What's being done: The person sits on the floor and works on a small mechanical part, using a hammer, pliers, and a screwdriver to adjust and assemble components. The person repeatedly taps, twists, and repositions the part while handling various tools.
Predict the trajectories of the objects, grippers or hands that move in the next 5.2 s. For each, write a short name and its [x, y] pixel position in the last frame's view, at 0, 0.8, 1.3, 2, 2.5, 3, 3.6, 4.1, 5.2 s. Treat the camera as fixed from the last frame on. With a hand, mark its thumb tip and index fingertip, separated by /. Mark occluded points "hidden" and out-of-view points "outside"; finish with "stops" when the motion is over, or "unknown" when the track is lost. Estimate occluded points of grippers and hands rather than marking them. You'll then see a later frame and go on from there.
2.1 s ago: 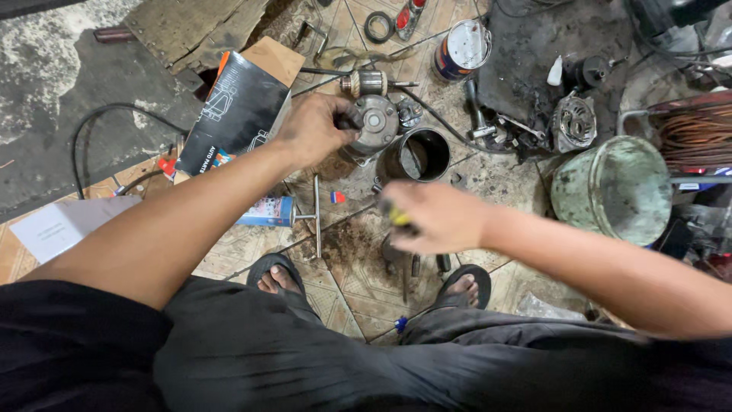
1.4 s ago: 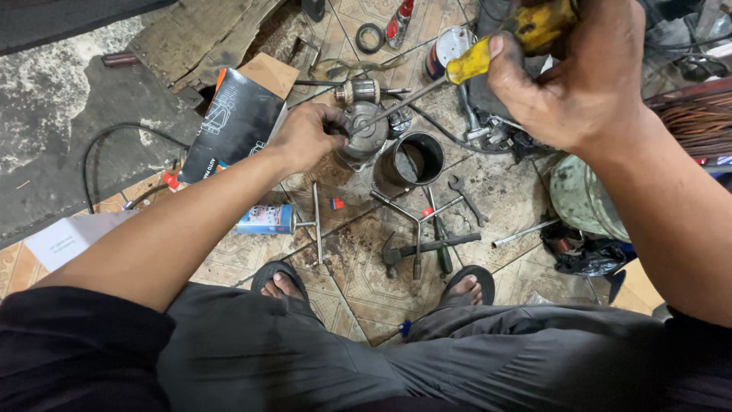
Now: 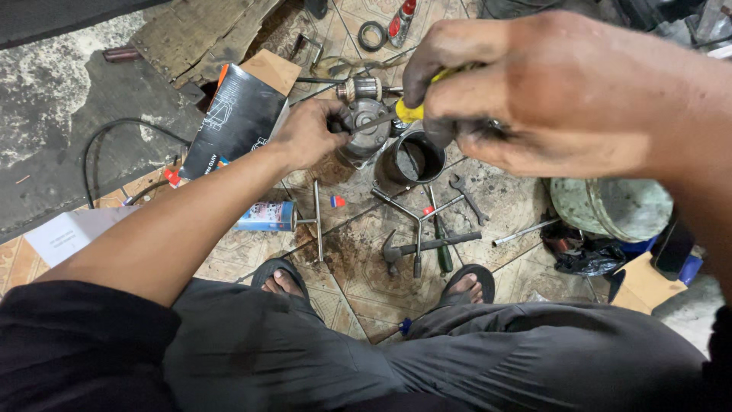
yellow-handled screwdriver: [409, 108] [402, 90] [391, 98] [387, 102] [388, 83] [390, 51] [375, 77] [375, 72] [379, 64]
left hand: [346, 140]/[344, 131] [348, 140]/[353, 116] [347, 150]/[350, 124] [348, 146]/[352, 115] [348, 149]/[353, 123] [350, 146]/[351, 113] stops
right hand: [458, 145]/[458, 114] [434, 106]/[450, 51] [428, 88]/[451, 20] [414, 87]/outside [406, 88]/[414, 9] [416, 61]/outside [383, 66]/[462, 18] [370, 44]/outside [388, 35]/outside

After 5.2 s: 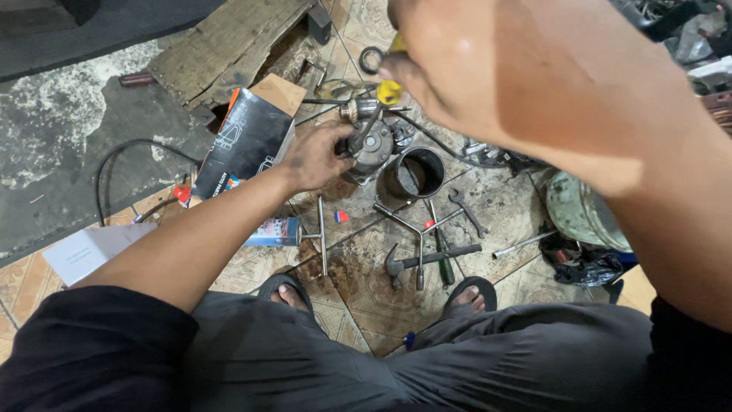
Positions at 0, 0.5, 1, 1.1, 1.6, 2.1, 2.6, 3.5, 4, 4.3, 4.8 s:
yellow-handled screwdriver: [389, 92] [418, 63] [473, 95] [475, 89] [463, 95] [455, 94] [444, 52] [476, 138] [461, 92] [446, 53] [459, 69]
left hand: [352, 164]/[354, 135] [370, 148]/[372, 122] [384, 152]/[391, 126] [385, 151]/[391, 126] [385, 150]/[390, 125] [386, 140]/[388, 124] [387, 151]/[384, 119] [385, 149]/[387, 128] [382, 148]/[386, 122] [383, 139]/[384, 120] [385, 141]/[384, 122]
right hand: [397, 67]/[427, 16] [450, 73]/[467, 12] [467, 132]/[468, 56] [466, 127]/[469, 51] [459, 127]/[463, 62] [500, 98]/[465, 60] [456, 54]/[463, 15] [554, 186]/[491, 151] [484, 113]/[511, 90] [437, 69]/[463, 23] [467, 44]/[499, 23]

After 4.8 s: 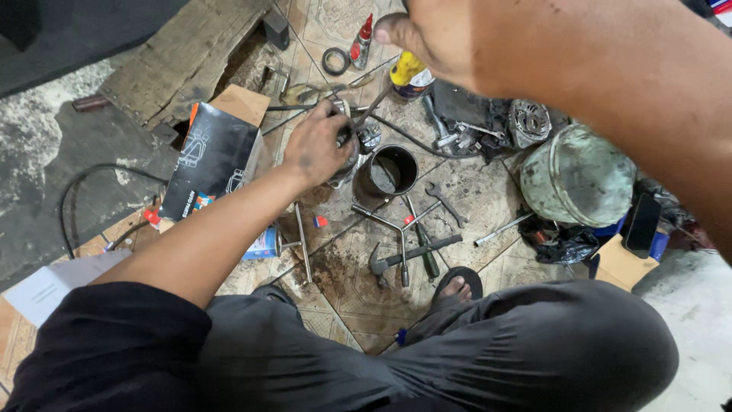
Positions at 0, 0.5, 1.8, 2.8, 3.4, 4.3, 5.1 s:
yellow-handled screwdriver: [403, 72] [392, 81] [546, 66] [445, 269] stops
small metal pliers: hidden hidden hidden hidden hidden [436, 143] [383, 114]
left hand: [351, 144]/[348, 125] [353, 153]/[346, 122] [291, 112]/[296, 114] [291, 126]/[296, 133] [282, 128]/[287, 130] [294, 126]/[295, 125] [334, 182]/[327, 120]
right hand: [409, 46]/[439, 22] [427, 82]/[452, 41] [478, 102]/[480, 81] [453, 193]/[455, 180] [390, 151]/[384, 143] [430, 149]/[427, 144] [375, 126]/[376, 117]

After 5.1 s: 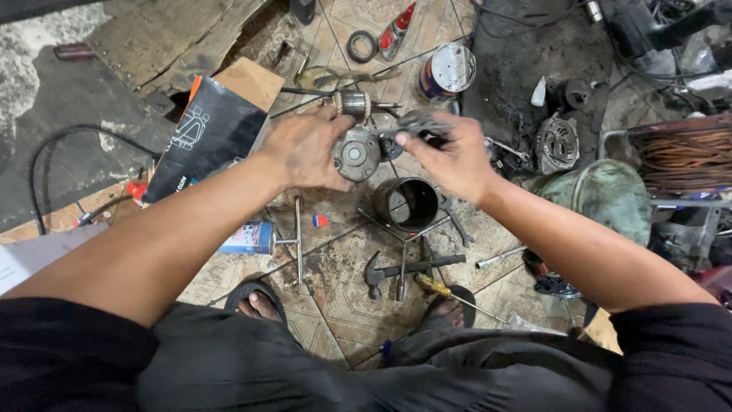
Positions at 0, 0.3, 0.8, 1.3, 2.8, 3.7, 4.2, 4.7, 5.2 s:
yellow-handled screwdriver: [444, 291] [444, 291] [444, 291] [444, 291] [444, 291] [444, 291] [441, 291] [515, 180] [502, 90]
small metal pliers: [414, 129] [404, 142] [394, 142] [385, 130] [424, 97] [450, 193] [450, 193] [450, 193] hidden
left hand: [345, 194]/[347, 121] [339, 191]/[352, 124] [339, 191]/[352, 123] [340, 194]/[351, 121] [317, 114]/[314, 94] [368, 155]/[372, 139] [369, 158]/[371, 143] [371, 157]/[366, 132] [372, 162]/[372, 140]
right hand: [403, 142]/[406, 132] [395, 149]/[402, 139] [387, 154]/[394, 143] [377, 140]/[380, 128] [420, 115]/[423, 112] [474, 298]/[476, 286] [479, 304]/[481, 297] [492, 244]/[494, 237] [417, 144]/[428, 119]

